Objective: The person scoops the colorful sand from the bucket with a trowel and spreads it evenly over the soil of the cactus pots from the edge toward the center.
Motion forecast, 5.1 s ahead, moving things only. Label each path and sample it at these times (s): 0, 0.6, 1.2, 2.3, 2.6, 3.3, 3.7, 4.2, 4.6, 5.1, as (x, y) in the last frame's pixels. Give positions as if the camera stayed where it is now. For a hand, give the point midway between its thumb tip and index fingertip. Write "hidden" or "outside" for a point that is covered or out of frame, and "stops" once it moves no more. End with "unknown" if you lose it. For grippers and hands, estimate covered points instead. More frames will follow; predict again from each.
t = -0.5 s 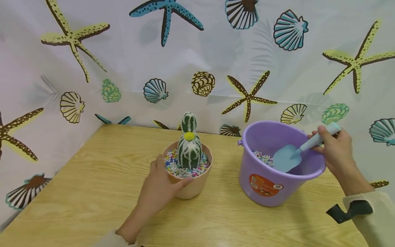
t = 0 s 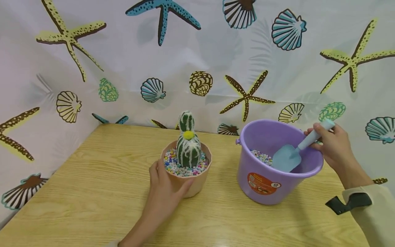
light blue plastic trowel: (299, 149) (299, 144) (294, 144) (289, 147) (285, 146) (282, 144) (289, 141) (289, 140) (288, 139) (282, 135)
left hand: (170, 161) (202, 175) (225, 164) (236, 144) (237, 144) (237, 145) (235, 146) (233, 148) (228, 154) (218, 164)
right hand: (291, 124) (282, 121) (278, 125) (278, 125) (280, 123) (285, 123) (296, 121) (294, 121) (293, 121) (289, 118)

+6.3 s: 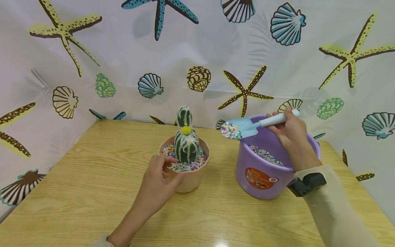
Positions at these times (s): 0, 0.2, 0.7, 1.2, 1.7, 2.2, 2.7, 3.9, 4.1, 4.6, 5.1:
light blue plastic trowel: (257, 125) (252, 126) (240, 128) (236, 130) (228, 131) (229, 128) (232, 127) (267, 111) (273, 114) (275, 139) (278, 143)
left hand: (172, 163) (167, 157) (160, 148) (165, 150) stops
right hand: (267, 107) (262, 108) (250, 109) (244, 109) (233, 107) (228, 101) (233, 100) (270, 82) (276, 85) (272, 112) (277, 126)

